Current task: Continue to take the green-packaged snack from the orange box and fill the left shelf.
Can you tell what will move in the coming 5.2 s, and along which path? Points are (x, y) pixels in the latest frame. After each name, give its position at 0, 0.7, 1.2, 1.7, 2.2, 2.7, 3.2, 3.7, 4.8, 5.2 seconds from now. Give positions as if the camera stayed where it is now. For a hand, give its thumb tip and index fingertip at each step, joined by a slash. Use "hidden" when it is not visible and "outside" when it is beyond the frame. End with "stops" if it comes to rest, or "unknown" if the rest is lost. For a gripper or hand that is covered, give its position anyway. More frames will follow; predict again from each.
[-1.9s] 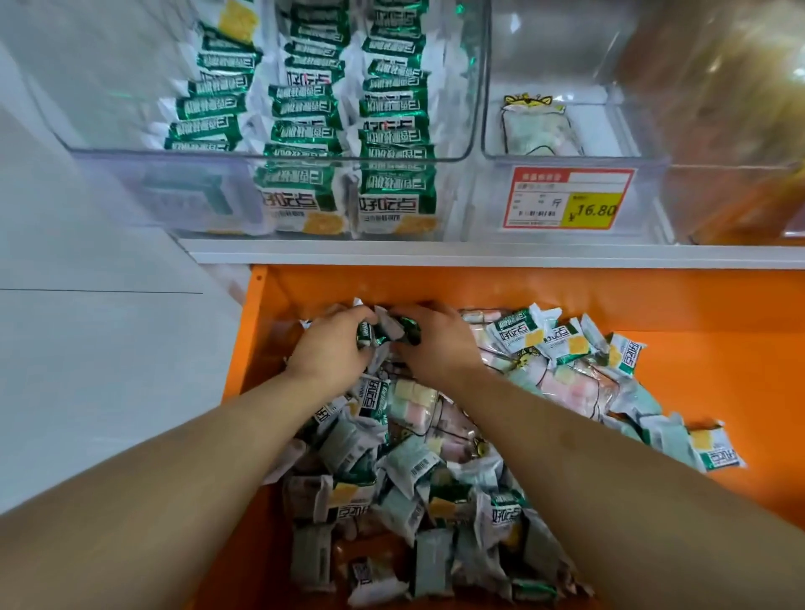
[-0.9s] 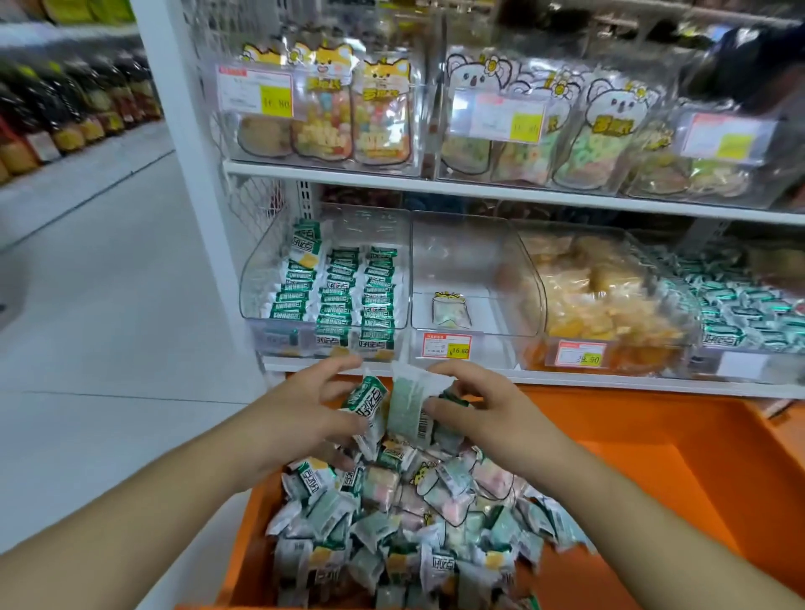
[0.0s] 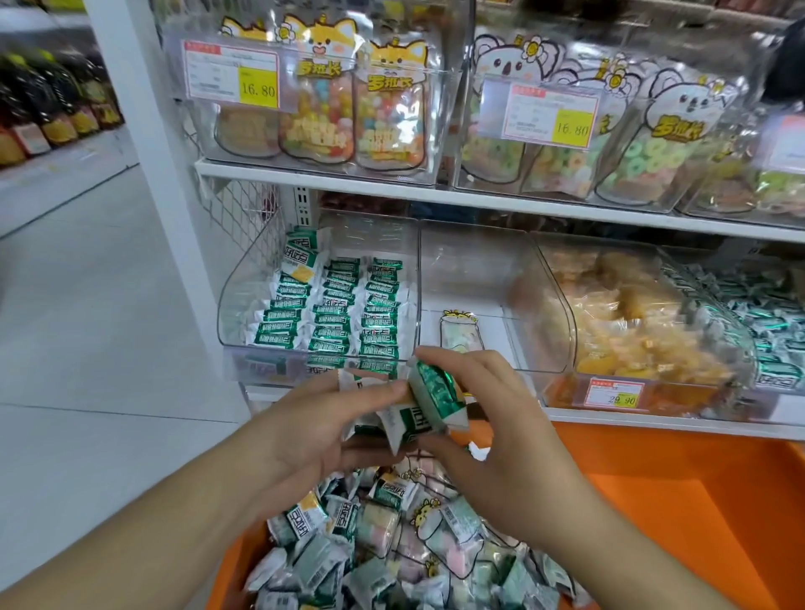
bunch of green-and-white snack packets: (402, 402) (390, 381) (406, 381) (441, 381) (428, 411) (415, 424) (393, 417) (300, 280) (286, 271) (285, 274)
left hand: (406, 392)/(411, 394) (398, 406)/(385, 356) (406, 404)/(390, 350) (401, 403)/(399, 361) (405, 372)/(432, 410) (425, 426)/(425, 416) (381, 437)/(385, 384) (259, 326)/(254, 279) (265, 347)/(261, 302) (264, 347)/(259, 301)
right hand: (427, 436)/(420, 351) (455, 404)/(469, 361) (448, 400)/(468, 365) (470, 382)/(465, 369) (444, 404)/(437, 392) (424, 433)/(414, 375) (379, 460)/(400, 379) (286, 301)/(317, 255) (272, 287)/(292, 239) (270, 293)/(290, 243)

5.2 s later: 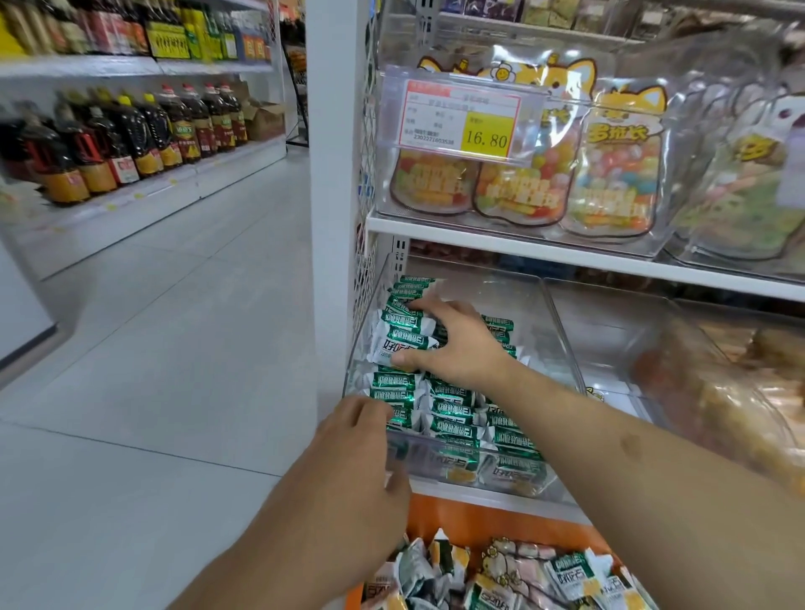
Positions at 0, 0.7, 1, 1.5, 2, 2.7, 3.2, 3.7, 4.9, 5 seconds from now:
left hand: (412, 442)/(402, 379) (414, 445)/(407, 376) (465, 492)/(460, 430) outside/(461, 600) outside/(393, 588) (510, 607)/(493, 598) outside outside/(586, 574) outside outside
right hand: (389, 357)/(407, 299) (407, 365)/(426, 297) (473, 435)/(478, 353) outside outside/(485, 576) outside/(535, 587) outside outside/(661, 599) outside outside

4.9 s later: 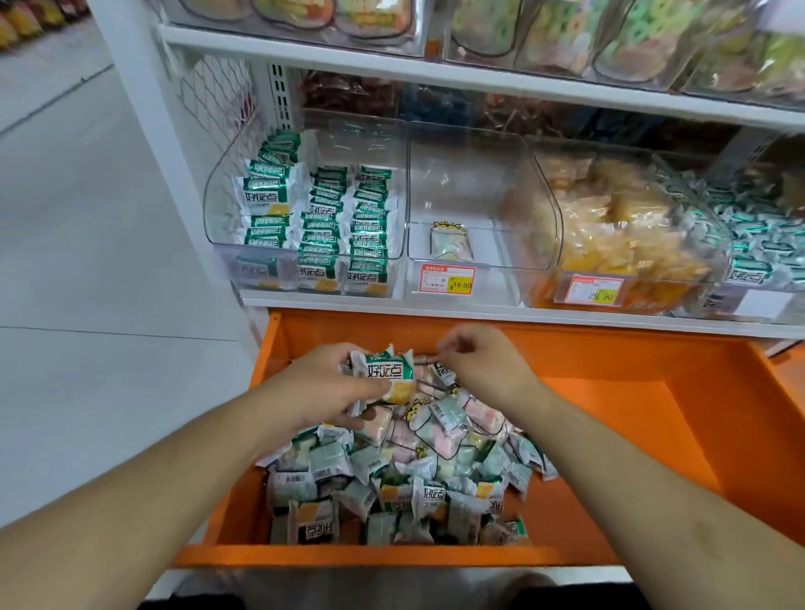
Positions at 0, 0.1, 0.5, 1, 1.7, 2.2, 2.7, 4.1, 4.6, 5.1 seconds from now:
stack of green-and-white snack packets: (385, 376) (383, 384) (377, 414) (379, 386) (369, 352) (393, 342) (383, 333) (302, 199) (254, 203) (259, 205)
green-and-white snack packet: (448, 413) (448, 413) (432, 419) (431, 375) (427, 358) (412, 343) (388, 338) (292, 204) (249, 214) (254, 215)
left hand: (395, 387)/(383, 361) (393, 389)/(375, 362) (382, 418)/(359, 398) (388, 392)/(368, 376) (386, 353)/(375, 337) (412, 321)/(401, 313) (407, 360)/(379, 284) (253, 258)/(251, 189) (232, 241)/(229, 188) (243, 246)/(238, 197)
right hand: (446, 354)/(436, 352) (455, 392)/(446, 384) (437, 438)/(435, 399) (437, 360)/(432, 374) (429, 333)/(419, 348) (420, 306)/(407, 336) (392, 360)/(396, 267) (292, 233)/(318, 173) (249, 227)/(254, 172) (244, 227)/(256, 164)

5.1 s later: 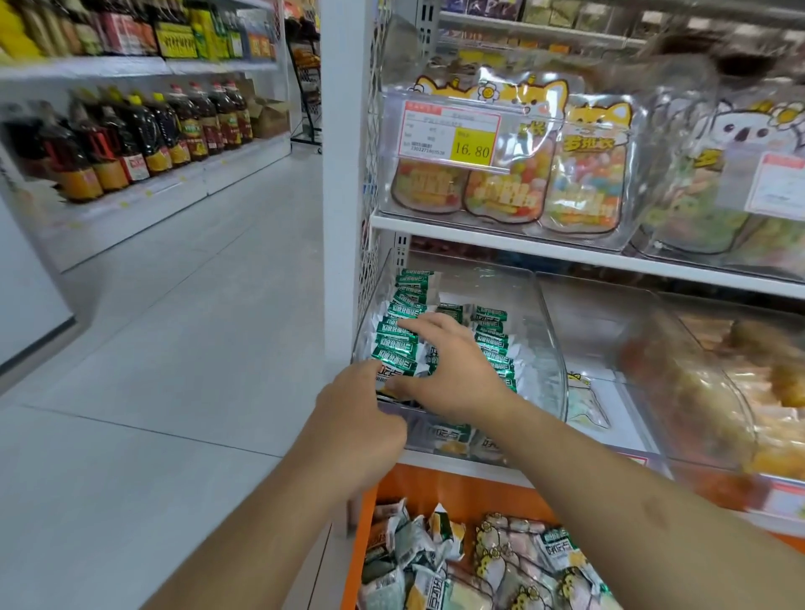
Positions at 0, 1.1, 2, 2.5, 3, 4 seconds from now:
green-and-white snack packet: hidden hidden outside outside (492, 553) (537, 489)
green-and-white snack packet: hidden outside (437, 599) (442, 604) (552, 568) (645, 538)
left hand: (392, 413)/(388, 354) (464, 484)/(465, 466) outside outside (496, 570)/(464, 514) (546, 514)/(538, 487)
right hand: (383, 381)/(399, 315) (497, 506)/(499, 464) (461, 609)/(447, 575) outside/(450, 592) (544, 584)/(550, 548) (631, 551)/(646, 491)

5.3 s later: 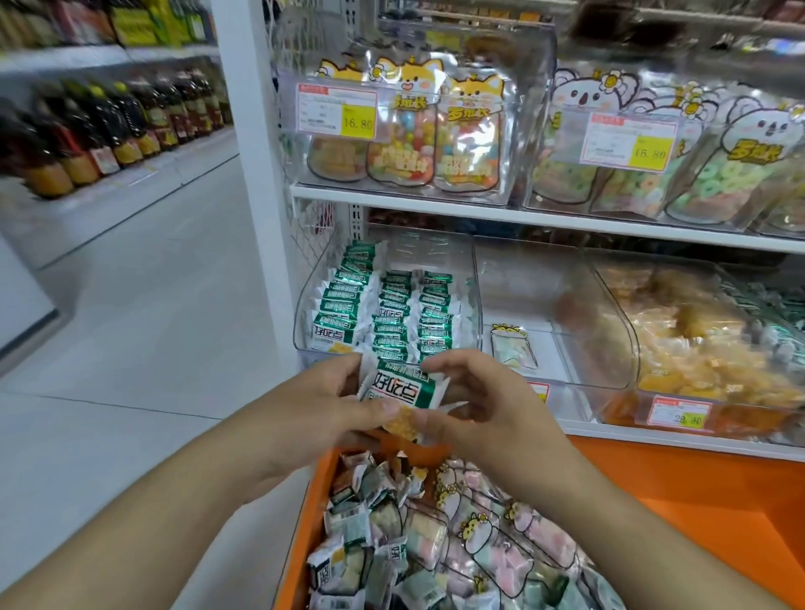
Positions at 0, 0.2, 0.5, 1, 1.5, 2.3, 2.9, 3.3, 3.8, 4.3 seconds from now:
green-and-white snack packet: (395, 382) (346, 334) (323, 313) (328, 312) (328, 311) (331, 335) (321, 320) (330, 307) stops
green-and-white snack packet: (401, 397) (350, 347) (323, 323) (327, 329) (326, 330) (371, 313) (352, 328) (333, 331) stops
left hand: (398, 405)/(401, 381) (359, 340)/(344, 321) (313, 323)/(313, 295) (315, 336)/(309, 313) (312, 334)/(305, 320) (320, 349)/(339, 308) (302, 348)/(320, 325) (336, 338)/(322, 289) (327, 330)/(316, 296) (326, 329)/(315, 299)
right hand: (413, 417)/(424, 371) (363, 359)/(370, 319) (333, 327)/(339, 303) (337, 335)/(346, 301) (333, 338)/(344, 299) (381, 318)/(388, 299) (361, 335)/(363, 308) (339, 339)/(343, 311) (373, 305)/(364, 286) (370, 266)/(370, 263)

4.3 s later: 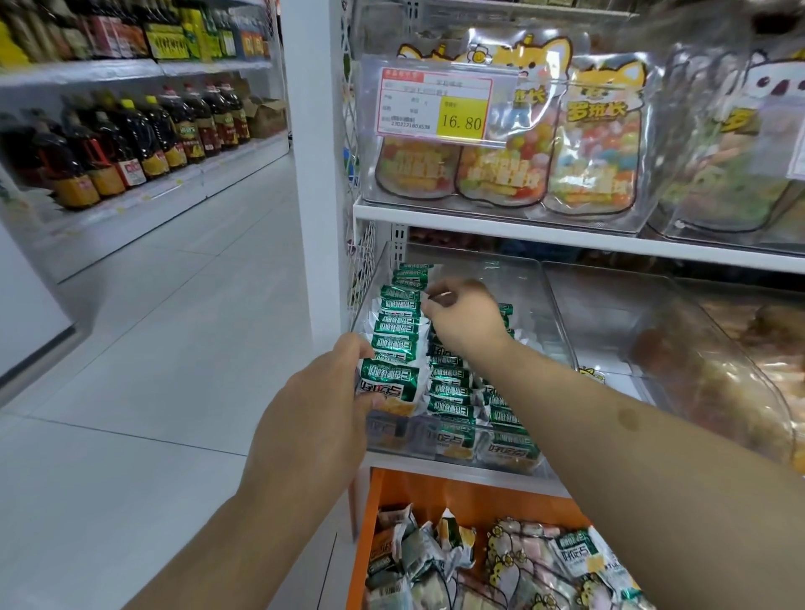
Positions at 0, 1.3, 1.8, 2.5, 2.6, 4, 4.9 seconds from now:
left hand: (386, 383)/(373, 345) (387, 383)/(376, 343) (378, 382)/(373, 348) (382, 385)/(383, 344) (381, 386)/(380, 350) (367, 379)/(366, 349) (370, 386)/(369, 355)
right hand: (426, 297)/(425, 293) (405, 390)/(408, 361) (402, 390)/(409, 364) (402, 388)/(403, 359) (418, 392)/(407, 362) (403, 374)/(422, 361) (400, 394)/(407, 361)

